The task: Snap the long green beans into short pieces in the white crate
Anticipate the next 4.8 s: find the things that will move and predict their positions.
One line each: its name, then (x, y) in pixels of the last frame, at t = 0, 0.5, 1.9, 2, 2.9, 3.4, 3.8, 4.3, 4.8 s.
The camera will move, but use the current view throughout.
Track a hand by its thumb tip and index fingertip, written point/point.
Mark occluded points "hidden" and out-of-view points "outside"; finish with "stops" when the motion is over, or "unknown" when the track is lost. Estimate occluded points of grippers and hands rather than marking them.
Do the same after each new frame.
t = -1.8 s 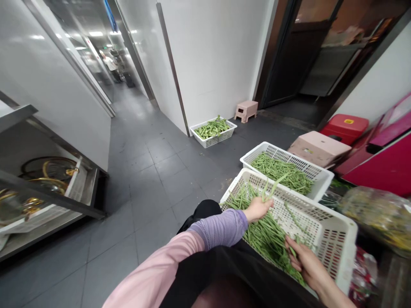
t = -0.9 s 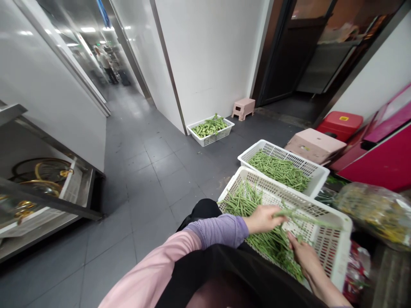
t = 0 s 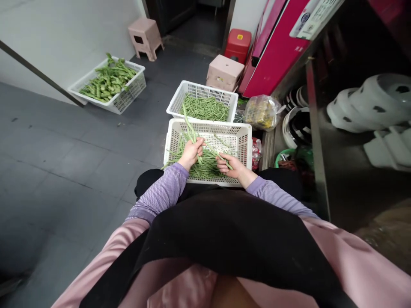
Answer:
long green bean: (193, 135) (212, 140) (200, 142) (205, 152) (208, 150) (201, 140) (211, 152) (209, 147) (218, 158)
left hand: (208, 136)/(203, 142) (221, 154)/(218, 156) (206, 136)/(212, 142) (210, 142)/(216, 147) (213, 144)/(221, 144) (211, 138)/(208, 146) (218, 147)/(218, 153) (218, 152)/(215, 156) (215, 161)/(213, 160)

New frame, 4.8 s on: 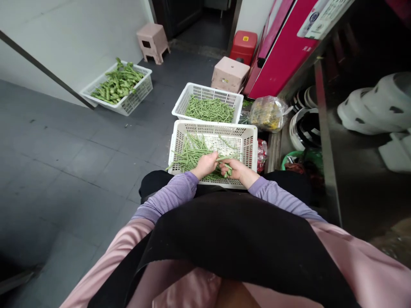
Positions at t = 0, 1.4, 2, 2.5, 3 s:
long green bean: hidden (221, 146) (225, 151) (217, 152) (205, 146)
handful of short green bean pieces: (228, 171) hidden (234, 160) (237, 164) (230, 166)
left hand: (219, 162)/(217, 161) (214, 160)/(216, 161) (223, 157)/(224, 162) (221, 149)/(221, 152) (214, 144)/(212, 148)
right hand: (217, 161)/(218, 162) (224, 153)/(225, 154) (224, 147)/(229, 149) (224, 157)/(228, 159) (220, 155)/(223, 160)

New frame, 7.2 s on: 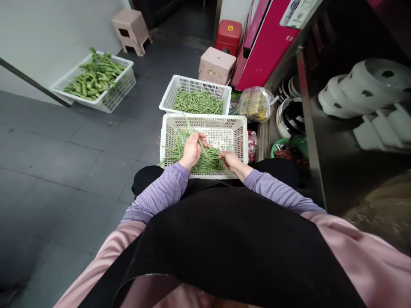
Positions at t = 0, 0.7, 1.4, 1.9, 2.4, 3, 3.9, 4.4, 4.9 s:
long green bean: (198, 139) (203, 142) (212, 148) hidden hidden hidden hidden hidden hidden
long green bean: hidden hidden hidden hidden hidden (219, 143) (206, 127) (221, 132) (215, 134)
left hand: (196, 128)/(203, 134) (204, 134)/(201, 140) (215, 145)/(211, 148) (198, 155)/(199, 152) (200, 155)/(201, 157) (220, 146)/(217, 153) (211, 126)/(212, 130) (225, 142)/(223, 145) (230, 135)/(219, 144)
right hand: (214, 152)/(218, 159) (213, 145)/(217, 153) (213, 148)/(214, 154) (224, 147)/(228, 148) (220, 135)/(226, 138) (215, 141)/(221, 143) (222, 143)/(225, 147) (219, 141)/(222, 146) (223, 142)/(228, 146)

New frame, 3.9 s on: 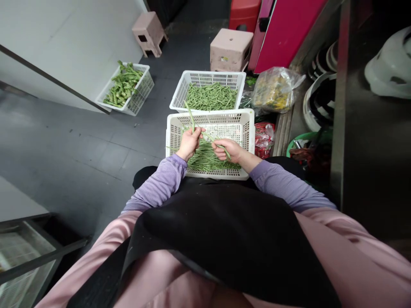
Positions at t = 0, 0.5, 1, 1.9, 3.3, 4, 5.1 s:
long green bean: (195, 128) (213, 133) (201, 136) (213, 140) (205, 139) hidden hidden
handful of short green bean pieces: (225, 151) (224, 153) (221, 147) (225, 151) (226, 154) (222, 160) (228, 158)
left hand: (202, 127)/(203, 131) (215, 143)/(212, 147) (216, 138)/(207, 146) (222, 146)/(219, 150) (202, 127)/(203, 132) (224, 146)/(222, 151) (223, 156)/(223, 160)
right hand: (212, 145)/(215, 149) (212, 142)/(214, 147) (210, 144)/(217, 148) (211, 142)/(216, 145) (211, 143)/(214, 149) (203, 143)/(209, 150) (213, 143)/(219, 149)

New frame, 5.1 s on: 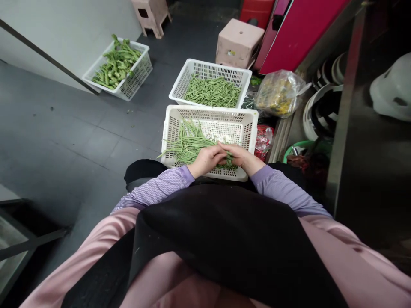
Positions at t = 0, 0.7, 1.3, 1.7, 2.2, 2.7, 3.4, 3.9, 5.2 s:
long green bean: hidden hidden (229, 127) (234, 120) (210, 138) (225, 143) (221, 144) hidden hidden
handful of short green bean pieces: (229, 158) (233, 147) (229, 144) (231, 143) (232, 149) (230, 146) (227, 151) (230, 148) (235, 143)
left hand: (226, 157)/(226, 160) (200, 144)/(201, 146) (212, 140)/(212, 146) (215, 150)/(217, 156) (209, 129)/(208, 141) (233, 149)/(224, 152) (226, 139)/(216, 142) (209, 136)/(208, 137) (220, 138)/(220, 147)
right hand: (215, 141)/(220, 148) (223, 138)/(229, 138) (219, 132)/(225, 137) (221, 131)/(226, 136) (218, 141)/(220, 148) (224, 132)/(228, 137) (220, 137)/(222, 141) (217, 142)/(222, 144) (227, 129)/(226, 130)

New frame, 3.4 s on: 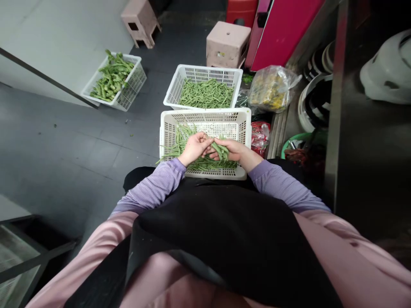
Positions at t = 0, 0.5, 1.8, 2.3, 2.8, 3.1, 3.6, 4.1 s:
long green bean: hidden hidden (226, 126) (224, 110) (203, 122) (219, 141) (206, 141) (205, 134)
handful of short green bean pieces: (222, 151) (223, 148) (229, 142) (229, 133) (224, 150) (226, 148) (222, 151) (225, 143)
left hand: (218, 139)/(209, 143) (204, 138)/(203, 139) (213, 139)/(214, 148) (217, 156)/(210, 162) (203, 108)/(202, 119) (219, 138)/(214, 141) (210, 130)/(203, 140) (203, 130)/(197, 138)
right hand: (213, 138)/(215, 142) (210, 144)/(216, 144) (219, 129)/(219, 131) (217, 130)/(220, 131) (213, 143)/(213, 145) (213, 141)/(216, 141) (213, 142)/(213, 144) (220, 132)/(220, 133)

